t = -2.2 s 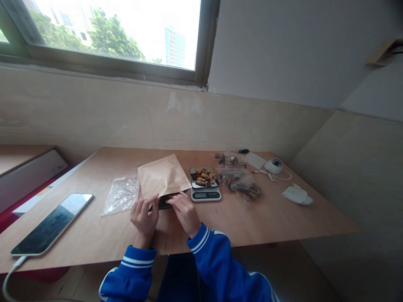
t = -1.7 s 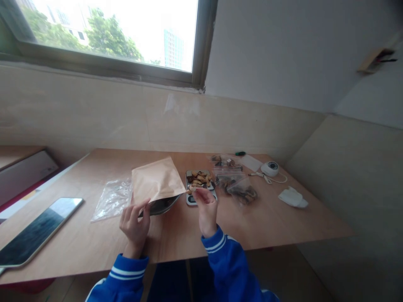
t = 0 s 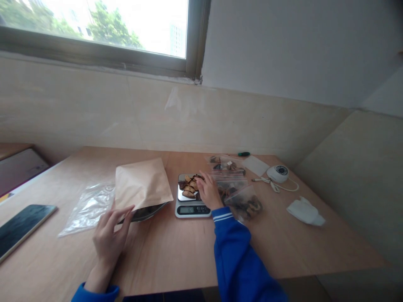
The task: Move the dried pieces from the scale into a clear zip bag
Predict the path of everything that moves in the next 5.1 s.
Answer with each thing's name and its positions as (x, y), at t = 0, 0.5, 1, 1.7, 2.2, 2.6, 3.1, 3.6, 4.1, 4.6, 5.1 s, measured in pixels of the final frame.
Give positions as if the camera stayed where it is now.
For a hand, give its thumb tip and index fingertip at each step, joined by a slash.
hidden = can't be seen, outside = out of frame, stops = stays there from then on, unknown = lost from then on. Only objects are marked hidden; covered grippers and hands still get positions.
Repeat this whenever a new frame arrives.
brown kraft paper pouch: (143, 186) (143, 178) stops
clear zip bag: (90, 207) (90, 207) (87, 207) (187, 240) (183, 235) (193, 250) (192, 228) (189, 225) (187, 227) stops
dried brown slice: hidden hidden hidden hidden hidden hidden hidden (201, 190) (203, 190) (185, 210) (180, 239)
left hand: (132, 213)/(132, 207) (122, 212)/(129, 199) (107, 211)/(107, 213) (179, 282)/(179, 280) (151, 270)/(149, 273) (175, 240)/(184, 226) (175, 222)/(183, 217) (173, 220)/(183, 215) (174, 220)/(183, 214) (177, 219)/(178, 216) (176, 222)/(175, 221)
right hand: (198, 182)/(194, 177) (208, 180)/(199, 178) (224, 220)/(205, 226) (201, 264)/(191, 273) (201, 247)/(203, 253) (199, 229)/(203, 242) (200, 198)/(201, 187) (203, 193)/(199, 189) (208, 190)/(204, 188) (187, 210)/(185, 209) (190, 198)/(183, 195)

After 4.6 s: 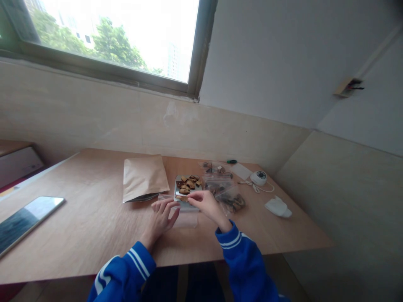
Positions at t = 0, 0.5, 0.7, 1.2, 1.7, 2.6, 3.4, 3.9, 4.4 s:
dried brown slice: (184, 199) (180, 222) (179, 221) (179, 221) (179, 220) (179, 220) (179, 221) hidden hidden
bunch of dried brown pieces: hidden hidden hidden hidden (196, 185) (197, 188) (185, 199) (181, 216) (180, 216)
right hand: (186, 199)/(184, 199) (189, 189)/(183, 187) (188, 188)/(190, 178) (190, 191)/(189, 182) (197, 185)/(195, 176) (197, 190)/(198, 188) (180, 203)/(179, 203) (198, 183)/(188, 178) (194, 183)/(188, 181)

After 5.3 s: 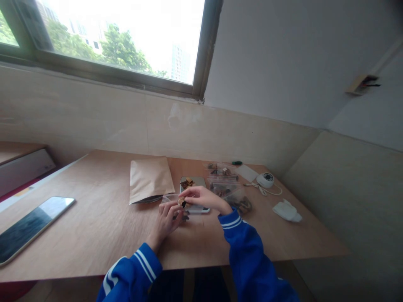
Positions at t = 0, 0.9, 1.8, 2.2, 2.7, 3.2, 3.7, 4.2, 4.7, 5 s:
bunch of dried brown pieces: hidden (195, 191) (186, 196) hidden hidden hidden hidden hidden hidden hidden
bunch of dried brown pieces: hidden (187, 183) (187, 183) (185, 184) (193, 181) (170, 198) hidden hidden hidden hidden
left hand: (180, 210)/(181, 209) (180, 210)/(180, 209) (180, 211)/(181, 210) (179, 210)/(181, 210) (179, 210)/(180, 209) (178, 210)/(178, 209) (179, 212)/(177, 207) (173, 204)/(173, 204) (170, 201)/(168, 208) (170, 201)/(170, 206)
right hand: (184, 201)/(178, 199) (196, 192)/(195, 188) (187, 193)/(187, 200) (181, 187)/(181, 180) (192, 182)/(191, 178) (177, 192)/(171, 192) (193, 204)/(191, 200) (205, 205)/(201, 205) stops

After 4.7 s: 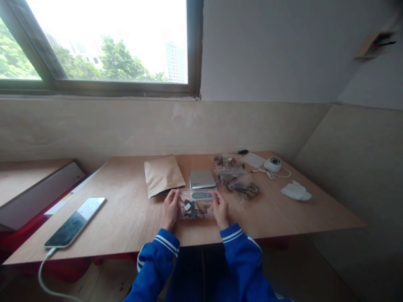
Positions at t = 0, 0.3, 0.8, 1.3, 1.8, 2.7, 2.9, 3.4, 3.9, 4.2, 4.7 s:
left hand: (181, 191)/(180, 197) (181, 191)/(182, 196) (182, 193)/(182, 193) (181, 193)/(180, 194) (181, 194)/(180, 196) (182, 194)/(183, 196) (183, 195)/(182, 195) (185, 195)/(185, 195) stops

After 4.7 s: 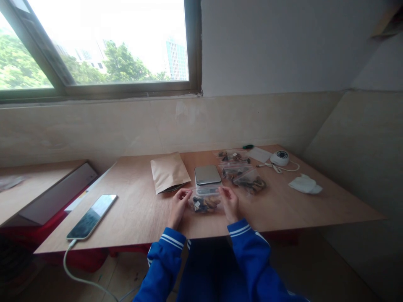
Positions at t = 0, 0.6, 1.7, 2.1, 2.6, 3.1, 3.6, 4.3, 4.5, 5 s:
clear zip bag: (205, 201) (205, 200) (204, 203) (204, 204) (203, 204) (204, 207) (201, 209) (199, 211) (200, 211) (203, 211)
left hand: (192, 192)/(191, 193) (191, 192)/(191, 192) (192, 193)/(193, 190) (193, 194)/(194, 195) (194, 194)/(195, 195) (196, 196)/(196, 197) (198, 197)/(196, 198) (199, 198)/(199, 199) (198, 197)/(197, 198) (196, 195)/(197, 197)
right hand: (220, 188)/(220, 189) (218, 190)/(215, 190) (216, 191)/(215, 191) (216, 191)/(215, 192) (214, 193)/(213, 191) (212, 193)/(212, 194) (210, 195)/(205, 189) (203, 196)/(202, 202) (203, 197)/(202, 200) (209, 198)/(205, 200)

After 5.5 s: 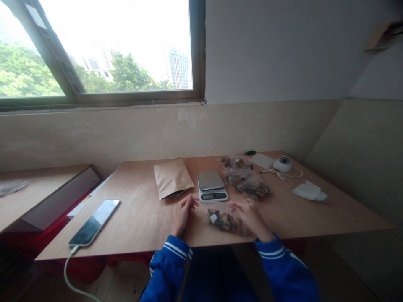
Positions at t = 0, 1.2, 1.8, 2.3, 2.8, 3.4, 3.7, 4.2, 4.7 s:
brown kraft paper pouch: (173, 178) (173, 178) (173, 178) (174, 177) (179, 182) (192, 193) stops
clear zip bag: (225, 218) (251, 200) (252, 202) (252, 202) (252, 202) (255, 204) (249, 209) (212, 219) (194, 213)
left hand: (192, 197)/(199, 202) (183, 196)/(184, 194) (184, 199)/(185, 196) (168, 195)/(166, 190) (161, 158)/(160, 165) (160, 180)/(160, 172) (197, 212)/(202, 206) (197, 209)/(203, 212) (197, 205)/(197, 216)
right hand: (235, 204)/(227, 205) (255, 196)/(254, 187) (256, 197)/(254, 189) (256, 197)/(253, 189) (258, 199)/(253, 188) (258, 196)/(256, 196) (254, 207)/(251, 205) (213, 203)/(209, 204) (196, 208)/(195, 214)

